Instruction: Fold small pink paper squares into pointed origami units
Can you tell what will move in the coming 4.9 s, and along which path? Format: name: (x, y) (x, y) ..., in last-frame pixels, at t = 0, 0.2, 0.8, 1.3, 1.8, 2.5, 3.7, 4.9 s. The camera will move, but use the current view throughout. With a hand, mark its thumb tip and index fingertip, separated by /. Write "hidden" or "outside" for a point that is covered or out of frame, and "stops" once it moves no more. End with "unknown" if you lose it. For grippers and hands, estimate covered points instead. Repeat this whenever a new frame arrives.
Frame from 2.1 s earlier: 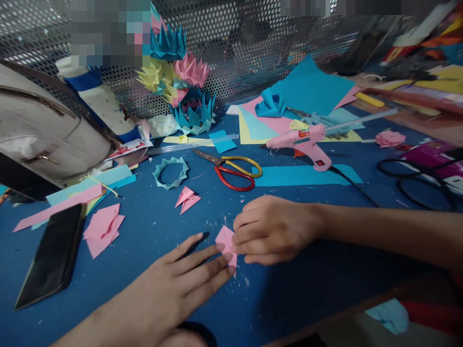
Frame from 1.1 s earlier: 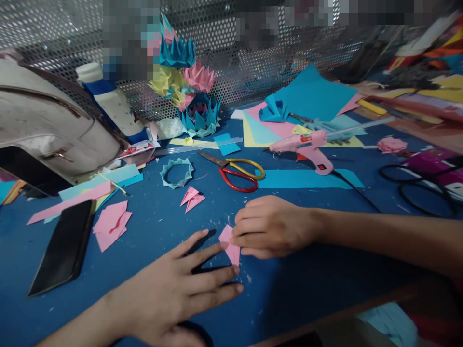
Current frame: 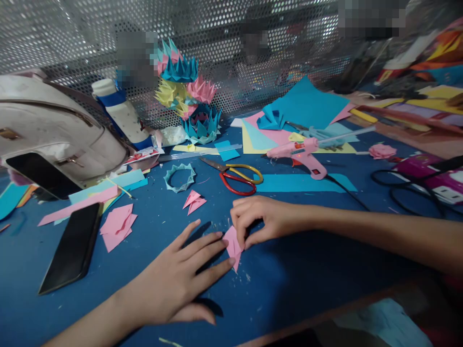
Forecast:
left hand: (218, 328)/(235, 261) (218, 335)/(235, 262) (224, 340)/(240, 266) (226, 344)/(241, 265) outside/(242, 271) outside/(242, 270) (224, 341)/(241, 271) (222, 345)/(240, 270)
right hand: (241, 251)/(242, 249) (243, 249)/(246, 252) (243, 251)/(244, 248) (234, 239)/(238, 239) (234, 229)/(231, 227) (238, 225)/(229, 227) (234, 240)/(230, 239) (244, 240)/(229, 244)

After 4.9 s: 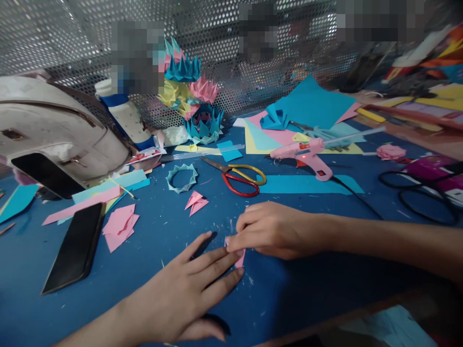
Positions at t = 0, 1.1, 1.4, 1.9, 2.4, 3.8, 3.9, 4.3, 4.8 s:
left hand: outside/(243, 273) outside/(245, 272) outside/(245, 274) outside/(245, 269) outside/(243, 267) (234, 288)/(243, 256) (235, 294)/(243, 257) (241, 307)/(241, 259) (240, 317)/(245, 259)
right hand: (248, 242)/(231, 246) (261, 246)/(256, 258) (258, 244)/(254, 254) (246, 251)/(235, 243) (249, 242)/(254, 250) (254, 249)/(255, 250) (255, 251)/(253, 249) (251, 246)/(249, 244) (252, 248)/(253, 246)

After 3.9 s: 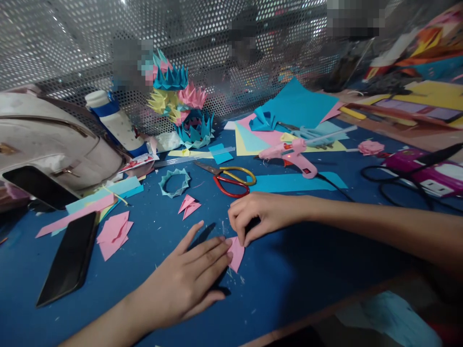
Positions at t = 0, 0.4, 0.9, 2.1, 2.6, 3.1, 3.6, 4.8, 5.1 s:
left hand: (226, 293)/(234, 257) (231, 305)/(231, 259) (230, 315)/(236, 259) (231, 323)/(240, 261) (226, 331)/(238, 271) (236, 331)/(240, 259) (227, 341)/(239, 270) (236, 332)/(238, 255) (235, 329)/(238, 256)
right hand: (243, 249)/(243, 248) (239, 245)/(239, 243) (240, 247)/(243, 245) (232, 240)/(239, 242) (232, 240)/(239, 242) (232, 242)/(238, 242) (232, 242)/(239, 242) (233, 245)/(234, 244) (229, 245)/(231, 240)

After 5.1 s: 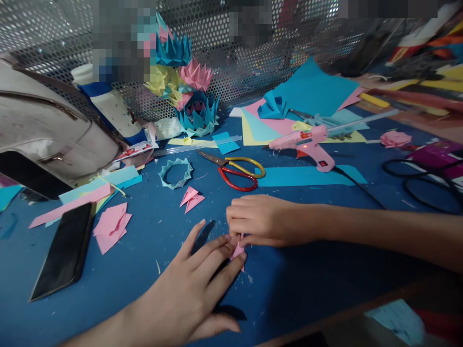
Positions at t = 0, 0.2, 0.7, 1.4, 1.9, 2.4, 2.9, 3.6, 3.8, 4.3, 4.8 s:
left hand: (245, 335)/(247, 255) (246, 336)/(246, 258) (235, 341)/(245, 267) (236, 331)/(247, 275) (229, 313)/(236, 270) (237, 312)/(236, 265) (240, 319)/(228, 258) (247, 337)/(230, 257) (248, 342)/(230, 258) (246, 325)/(230, 261) (242, 318)/(229, 260)
right hand: (237, 243)/(238, 237) (238, 245)/(237, 238) (251, 246)/(247, 238) (236, 239)/(240, 234) (236, 245)/(218, 239) (236, 235)/(240, 235) (236, 238)/(237, 238) (240, 238)/(251, 242) (242, 237)/(249, 240) (231, 236)/(237, 236) (234, 242)/(232, 243)

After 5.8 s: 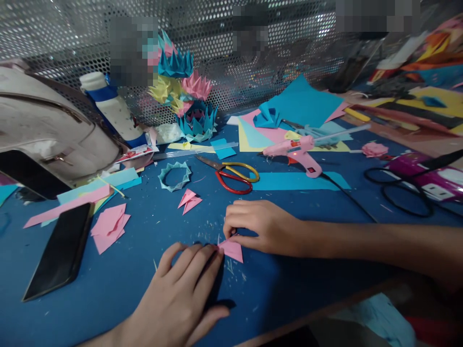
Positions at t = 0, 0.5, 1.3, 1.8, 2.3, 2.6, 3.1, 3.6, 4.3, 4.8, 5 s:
pink folded origami paper: (231, 250) (232, 249) (234, 250) (234, 250) (214, 228) (200, 220) (202, 227) (201, 226) (204, 228) stops
left hand: (231, 307)/(224, 255) (229, 314)/(225, 258) (230, 246)/(224, 244) (234, 240)/(223, 246) (212, 210)/(208, 210) (195, 197)/(196, 192) (197, 204)/(198, 197) (197, 202)/(197, 195) (199, 206)/(198, 199) stops
right hand: (227, 239)/(231, 240) (240, 248)/(242, 244) (232, 247)/(236, 236) (232, 247)/(238, 245) (211, 236)/(214, 239) (197, 230)/(201, 234) (196, 239)/(201, 240) (197, 237)/(200, 238) (199, 237)/(205, 240) stops

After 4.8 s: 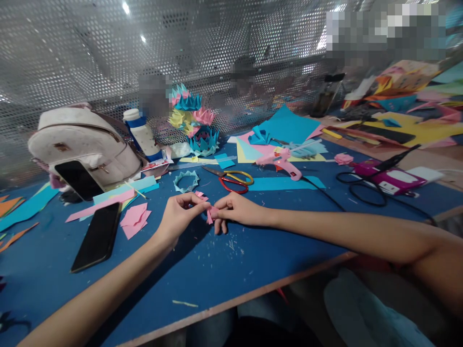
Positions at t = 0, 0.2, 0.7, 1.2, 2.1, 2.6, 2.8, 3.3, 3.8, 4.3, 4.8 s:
pink folded origami paper: (211, 214) (212, 214) (212, 213) (216, 210) (200, 198) stops
pink paper square: (135, 215) (135, 215) (135, 215) (135, 215) (135, 215) (135, 216) (135, 216) (135, 216) (178, 196) (211, 208) (214, 215)
left hand: (208, 199)/(207, 196) (208, 199)/(208, 197) (209, 200)/(207, 198) (208, 199)/(206, 195) (150, 195)/(151, 191) unknown
right hand: (208, 215)/(211, 225) (209, 214)/(212, 224) (209, 213)/(212, 223) (210, 216)/(209, 224) (210, 211)/(207, 221) (210, 213)/(207, 222) (210, 214)/(208, 223) (210, 214)/(208, 224) (210, 206)/(204, 209) (211, 201)/(219, 205) (210, 205)/(219, 208)

